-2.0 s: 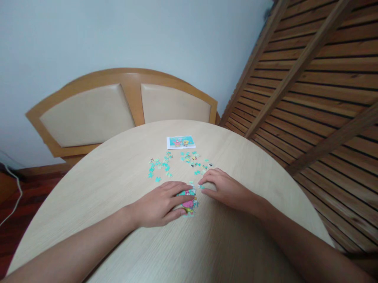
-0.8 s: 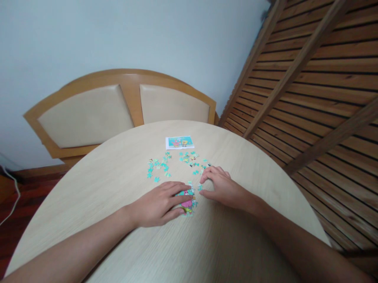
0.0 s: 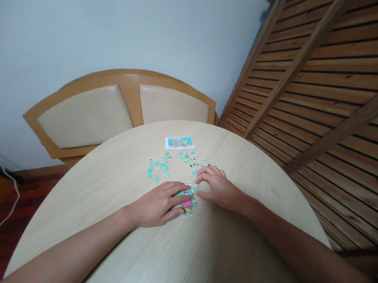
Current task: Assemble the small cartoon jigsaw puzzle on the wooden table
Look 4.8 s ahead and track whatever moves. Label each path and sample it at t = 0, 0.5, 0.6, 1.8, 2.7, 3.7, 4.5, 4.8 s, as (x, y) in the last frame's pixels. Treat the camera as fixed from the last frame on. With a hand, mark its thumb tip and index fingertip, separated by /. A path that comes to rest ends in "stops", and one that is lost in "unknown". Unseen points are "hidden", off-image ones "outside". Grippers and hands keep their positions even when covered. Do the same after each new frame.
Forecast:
partly assembled cartoon puzzle: (187, 202) (187, 202) (187, 202) (187, 202) (187, 202) (187, 202) (187, 203) (184, 194)
left hand: (184, 213)/(196, 200) (184, 213)/(196, 200) (184, 213)/(196, 200) (187, 215)/(198, 200) (187, 214)/(197, 201) (185, 213)/(197, 200) (185, 212)/(197, 200) (183, 205)/(192, 191)
right hand: (197, 193)/(196, 185) (195, 193)/(194, 187) (195, 193)/(194, 187) (193, 184)/(186, 172) (182, 179)/(174, 169) (199, 180)/(194, 178) (199, 181)/(190, 170) (205, 187)/(192, 184)

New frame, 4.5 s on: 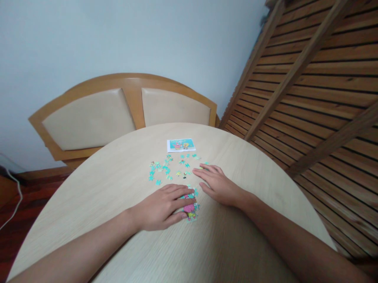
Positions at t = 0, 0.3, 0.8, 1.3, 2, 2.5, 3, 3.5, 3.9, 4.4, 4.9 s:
partly assembled cartoon puzzle: (189, 207) (186, 197) stops
pale blue patterned puzzle piece: hidden hidden (200, 196) (200, 199) (198, 201) (197, 202) (198, 203) (197, 202) (196, 201) (196, 201) (195, 204)
left hand: (187, 216)/(198, 203) (185, 208)/(193, 194) (185, 209)/(194, 195) (184, 210)/(193, 196) (185, 211)/(194, 196) (185, 212)/(195, 197) (185, 212)/(195, 196) (185, 213)/(193, 201) (185, 213)/(193, 201) (185, 213)/(194, 200) (186, 215)/(193, 203)
right hand: (201, 184)/(191, 173) (206, 190)/(194, 187) (207, 196)/(196, 193) (202, 203)/(199, 197) (202, 207)/(197, 198) (202, 209)/(198, 200) (201, 209)/(200, 202) (200, 208)/(200, 201) (198, 207)/(199, 200) (199, 206)/(196, 200) (200, 210)/(196, 206)

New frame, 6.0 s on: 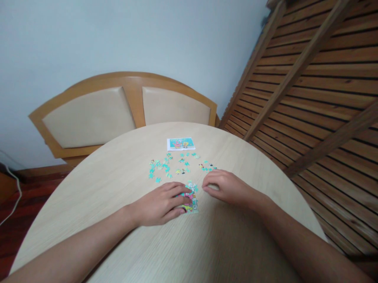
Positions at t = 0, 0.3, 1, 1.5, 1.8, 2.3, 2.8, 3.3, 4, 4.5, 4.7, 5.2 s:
partly assembled cartoon puzzle: (188, 200) (189, 199) (188, 193) stops
pale blue patterned puzzle piece: (195, 208) (195, 207) (195, 200) (194, 200) (194, 200) hidden hidden hidden hidden hidden hidden hidden
teal and black puzzle piece: (215, 168) (214, 167) (225, 173) (203, 197) (202, 196) (201, 200) (200, 198) stops
left hand: (185, 211)/(193, 205) (185, 212)/(193, 205) (184, 209)/(194, 198) stops
right hand: (205, 188)/(204, 191) (218, 168)/(211, 165) (227, 172)/(228, 178) (208, 196)/(201, 195) (203, 200)/(201, 197) (209, 204)/(200, 200) (207, 202)/(200, 197) (205, 201)/(201, 198) (204, 199)/(200, 196) stops

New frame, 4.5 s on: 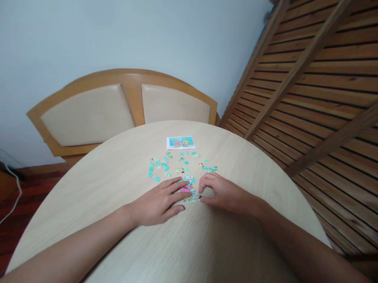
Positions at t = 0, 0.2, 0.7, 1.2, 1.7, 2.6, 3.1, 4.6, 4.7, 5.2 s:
left hand: (183, 210)/(192, 195) (183, 210)/(192, 195) (183, 210)/(192, 195) (185, 214)/(196, 198) (190, 223)/(195, 203) (189, 226)/(196, 203) (188, 226)/(197, 204) (155, 169)/(154, 162) (156, 169)/(157, 161) (150, 168)/(147, 170)
right hand: (202, 200)/(201, 195) (201, 199)/(200, 195) (201, 200)/(199, 196) (201, 200)/(198, 197) (202, 201)/(197, 200) (219, 170)/(216, 168) (216, 168)/(219, 169) (208, 174)/(205, 166) stops

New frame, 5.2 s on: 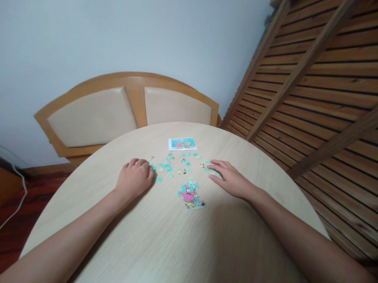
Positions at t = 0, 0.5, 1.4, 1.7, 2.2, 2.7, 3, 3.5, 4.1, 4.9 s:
partly assembled cartoon puzzle: (190, 197) (190, 197) (190, 197) (189, 197) (188, 206) stops
teal puzzle piece: hidden (161, 182) (176, 186) (178, 186) (181, 187) (183, 189) (183, 190) (184, 190) (184, 192) hidden
left hand: (153, 168)/(149, 171) (146, 187)/(152, 190) (174, 188)/(178, 186) (177, 188)/(182, 184) (181, 188)/(185, 184) (183, 191)/(187, 187) (184, 192)/(189, 187) (182, 190)/(189, 189) (183, 191)/(186, 194) (181, 191)/(185, 175)
right hand: (210, 176)/(206, 167) (210, 176)/(206, 167) (206, 179)/(201, 170) (197, 206)/(186, 192) (196, 218)/(186, 202) (195, 224)/(183, 205) (195, 224)/(184, 205) (195, 224)/(183, 205) (195, 224)/(184, 205) (196, 206)/(189, 190)

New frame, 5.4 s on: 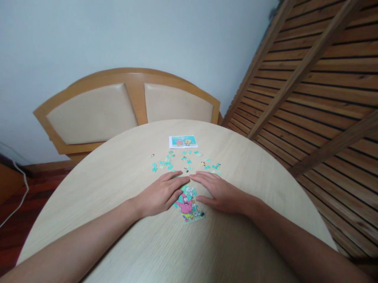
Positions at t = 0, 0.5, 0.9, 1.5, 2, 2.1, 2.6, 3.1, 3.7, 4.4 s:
teal puzzle piece: hidden hidden hidden hidden (196, 162) (196, 163) (205, 183) (203, 187) (202, 189) (198, 186)
left hand: (181, 192)/(192, 181) (181, 187)/(185, 183) (183, 190)/(189, 182) (186, 191)/(191, 184) (186, 193)/(192, 185) (186, 195)/(193, 189) (187, 203)/(192, 198) (188, 206)/(196, 199) stops
right hand: (196, 201)/(189, 178) (198, 195)/(192, 181) (201, 181)/(198, 167) (199, 169)/(203, 154) (198, 174)/(195, 162) (198, 175)/(194, 163) (208, 184)/(203, 184) (205, 188)/(199, 185) (204, 191)/(203, 188) (199, 186)/(199, 186)

